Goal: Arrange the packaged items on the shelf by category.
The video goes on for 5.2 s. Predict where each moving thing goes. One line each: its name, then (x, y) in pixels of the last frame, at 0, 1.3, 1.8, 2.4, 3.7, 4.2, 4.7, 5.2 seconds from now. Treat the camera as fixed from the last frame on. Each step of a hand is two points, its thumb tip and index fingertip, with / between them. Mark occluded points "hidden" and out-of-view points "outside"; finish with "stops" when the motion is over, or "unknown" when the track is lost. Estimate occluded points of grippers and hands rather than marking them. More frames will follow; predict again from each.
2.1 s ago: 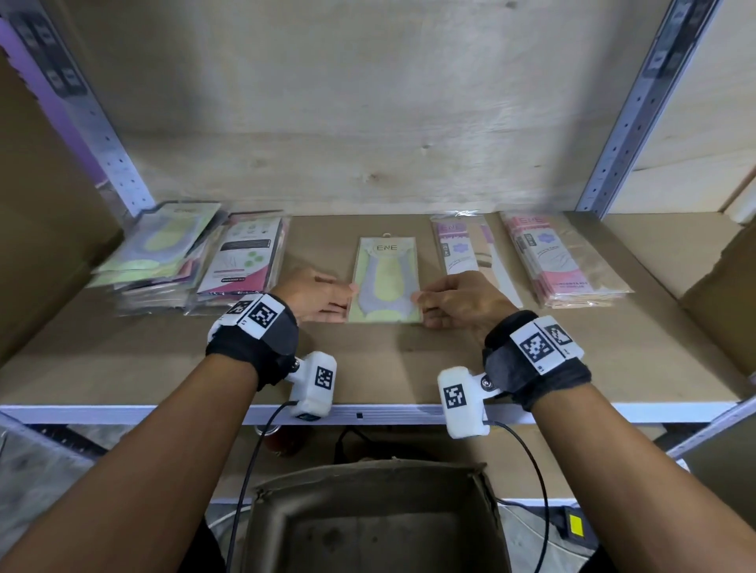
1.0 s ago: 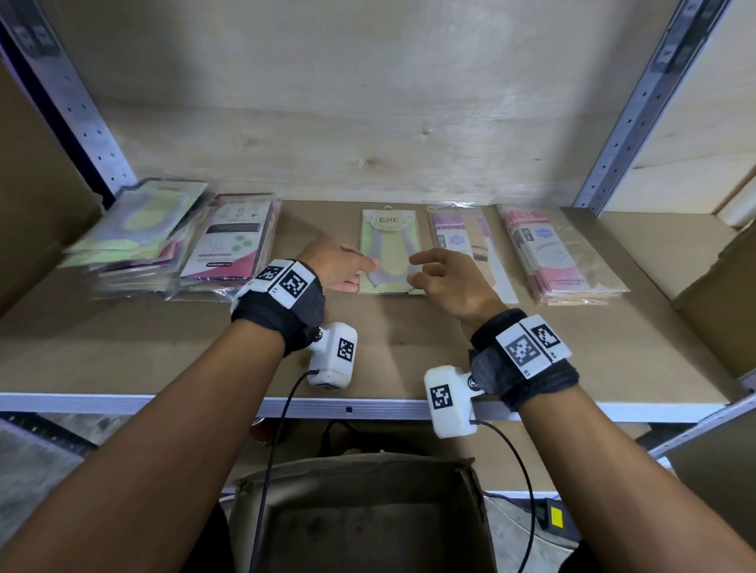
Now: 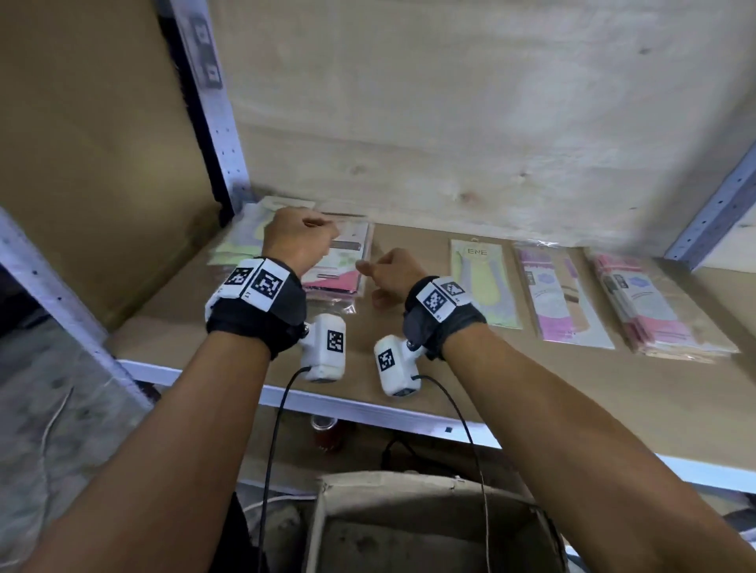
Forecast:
black stockings packet with pink label: (340, 255) (452, 272) (481, 302) (502, 260) (499, 302) (494, 293) (502, 294) (509, 292)
left hand: (341, 224)/(341, 230) (425, 262)/(427, 261) (438, 247)/(427, 256) (476, 308)/(480, 282) (425, 227)/(417, 269) (440, 232)/(440, 245) (427, 231)/(436, 249) (436, 236)/(463, 258)
right hand: (357, 265)/(368, 276) (520, 294)/(522, 287) (570, 315)/(552, 303) (526, 307)/(508, 313) (586, 290)/(558, 305) (592, 280)/(560, 300) (600, 282)/(573, 300) (601, 284)/(580, 299)

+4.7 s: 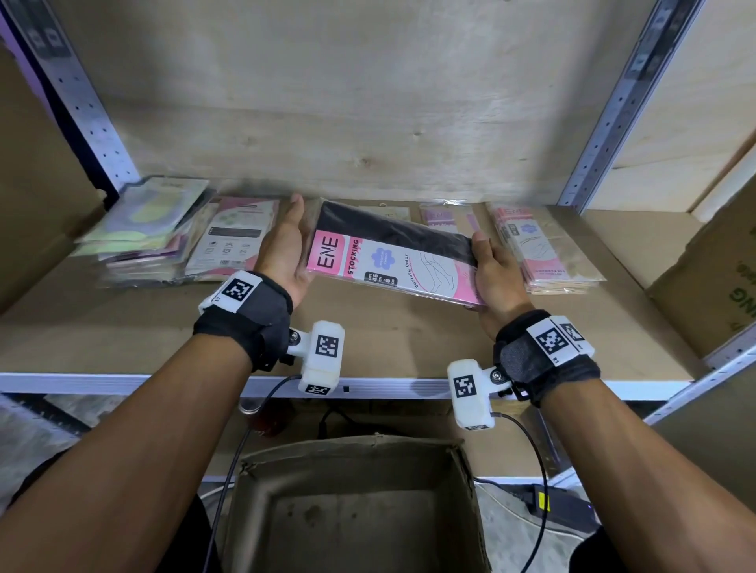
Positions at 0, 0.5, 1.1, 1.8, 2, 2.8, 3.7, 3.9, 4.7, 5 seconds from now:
black stockings packet with pink label: (393, 253) (396, 250) (405, 225) (368, 230) (375, 226) (370, 257) (303, 241) (301, 242) (292, 266) (292, 266)
left hand: (305, 196)/(322, 215) (310, 199)/(332, 217) (380, 225)/(405, 266) (352, 233)/(360, 237) (373, 241)/(378, 248) (355, 289)/(351, 285) (277, 264)/(271, 261) (280, 265)/(272, 262) (187, 202)/(202, 204) (173, 204)/(187, 208)
right hand: (475, 230)/(456, 249) (478, 231)/(461, 248) (482, 251)/(466, 258) (420, 263)/(427, 271) (419, 269)/(426, 274) (399, 294)/(402, 298) (322, 271)/(344, 268) (316, 273)/(338, 262) (235, 242)/(262, 253) (216, 267)/(249, 246)

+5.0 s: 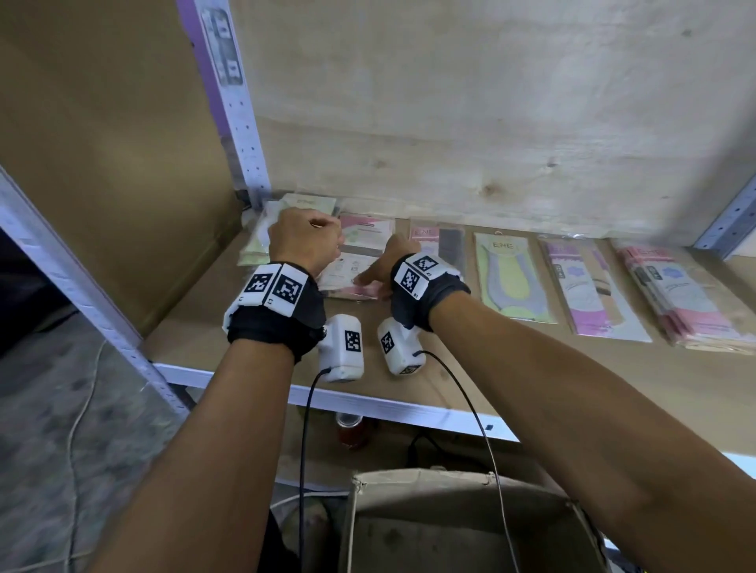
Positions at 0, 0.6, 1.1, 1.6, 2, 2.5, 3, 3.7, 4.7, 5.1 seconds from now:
beige stockings packet with pink label: (357, 254) (385, 243) (435, 252) (505, 296) (516, 308) (511, 301) (505, 293) (517, 273) (486, 266) (486, 262)
left hand: (334, 225)/(347, 230) (375, 206)/(370, 224) (426, 240)/(428, 234) (449, 219)/(448, 226) (432, 222)/(419, 264) (431, 210)/(420, 258) (429, 203)/(440, 241) (430, 199)/(464, 253) (485, 266)/(480, 262) (521, 297)/(499, 272)
right hand: (351, 285)/(378, 266) (409, 255)/(414, 239) (526, 256)/(532, 252) (570, 314)/(560, 311) (598, 313)/(589, 304) (604, 312)/(577, 297) (590, 313)/(572, 301) (589, 297)/(575, 287) (572, 301)/(553, 303) (566, 307)/(543, 290)

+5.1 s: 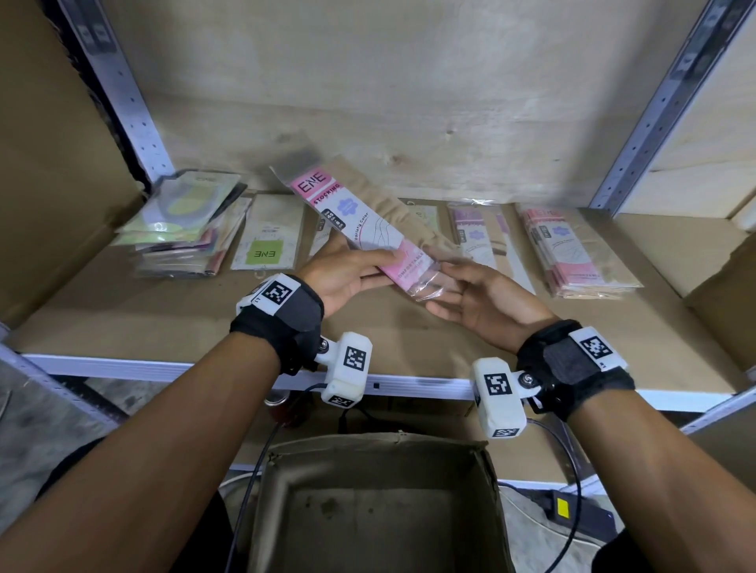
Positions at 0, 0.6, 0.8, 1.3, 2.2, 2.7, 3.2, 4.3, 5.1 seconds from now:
beige stockings packet with pink label: (370, 227) (360, 221) (353, 221) (360, 224) (390, 240) (396, 247) (404, 256) (402, 168) (500, 234)
left hand: (400, 258)/(388, 238) (396, 259)/(388, 236) (391, 256)/(379, 232) (393, 258)/(386, 237) (401, 293)/(406, 253) (399, 306)/(404, 265) (398, 311)/(400, 282) (383, 209)/(373, 195) (484, 264)/(481, 249)
right hand: (441, 266)/(423, 251) (445, 264)/(435, 254) (445, 265)/(438, 256) (445, 273)/(444, 269) (437, 264)/(423, 282) (432, 295)/(418, 290) (430, 299)/(423, 295) (433, 211)/(441, 191) (546, 275)/(543, 257)

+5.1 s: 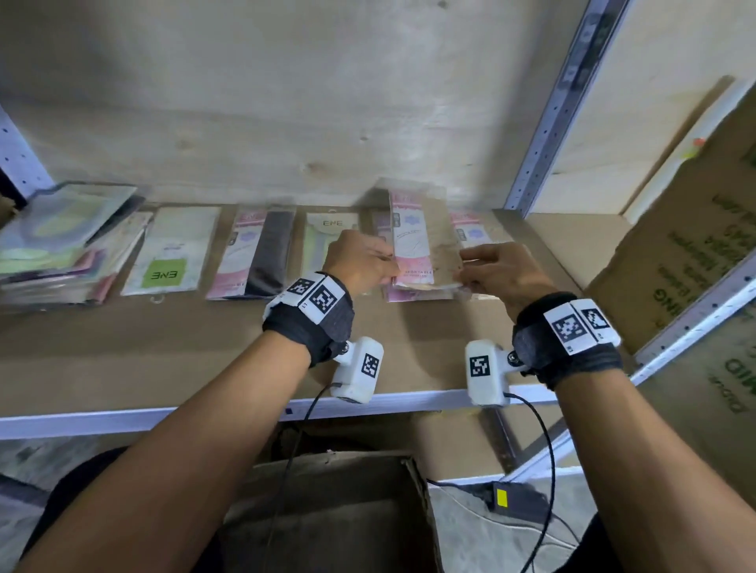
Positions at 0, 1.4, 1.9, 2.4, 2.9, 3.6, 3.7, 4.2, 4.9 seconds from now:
beige stockings packet with pink label: (423, 239) (477, 246) (494, 247) stops
green packet with white liner socks: (172, 250) (172, 250) (172, 250) (172, 250) (175, 235) (302, 175) (306, 193) (359, 265) (347, 211)
left hand: (398, 272)/(395, 257) (489, 263)/(467, 253) (217, 214)/(224, 216) (50, 210)/(54, 214) (70, 260)/(98, 230) (285, 173)/(282, 180) (295, 176)/(293, 188) (300, 189)/(305, 208) (328, 233)/(341, 223)
right hand: (459, 279)/(456, 262) (536, 259)/(533, 249) (337, 249)/(324, 252) (171, 240)/(186, 235) (182, 228)/(181, 216) (341, 205)/(332, 199) (343, 225)/(346, 231) (399, 264)/(400, 272) (382, 234)/(373, 236)

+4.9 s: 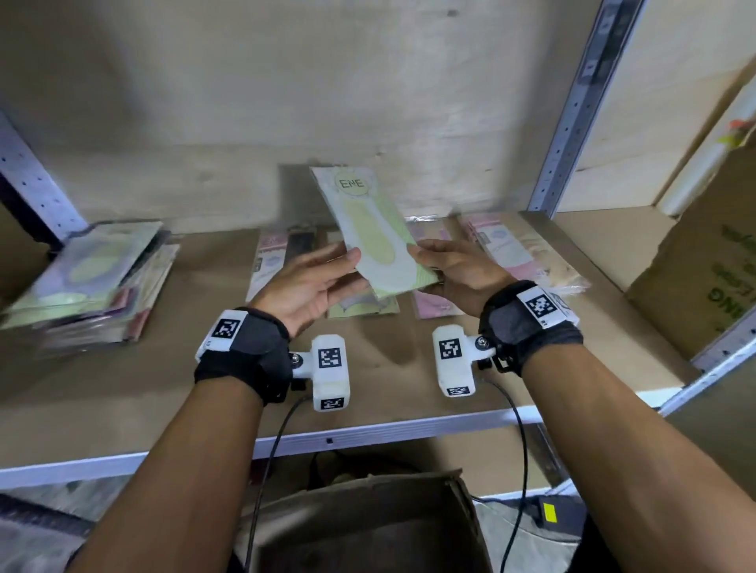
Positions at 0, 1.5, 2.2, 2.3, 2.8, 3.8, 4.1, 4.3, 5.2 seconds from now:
green packet with white liner socks: (372, 230) (360, 270) (344, 258) stops
green packet with lavender liner socks: (90, 265) (90, 265) (90, 265) (90, 265) (100, 267) (267, 292) (331, 292) (353, 302) (356, 248)
left hand: (356, 256)/(369, 244) (346, 290)/(333, 279) (296, 262)/(297, 257) (254, 252)/(258, 251) (33, 276)/(41, 291) (148, 212)/(155, 230) (241, 205)/(240, 252) (283, 217)/(278, 259) (313, 236)/(319, 278)
right hand: (410, 251)/(400, 253) (392, 298)/(392, 286) (369, 261)/(370, 257) (346, 263)/(345, 261) (123, 266)/(138, 271) (304, 283)/(300, 275) (370, 283)/(366, 274) (387, 295)/(383, 300) (372, 266)/(385, 266)

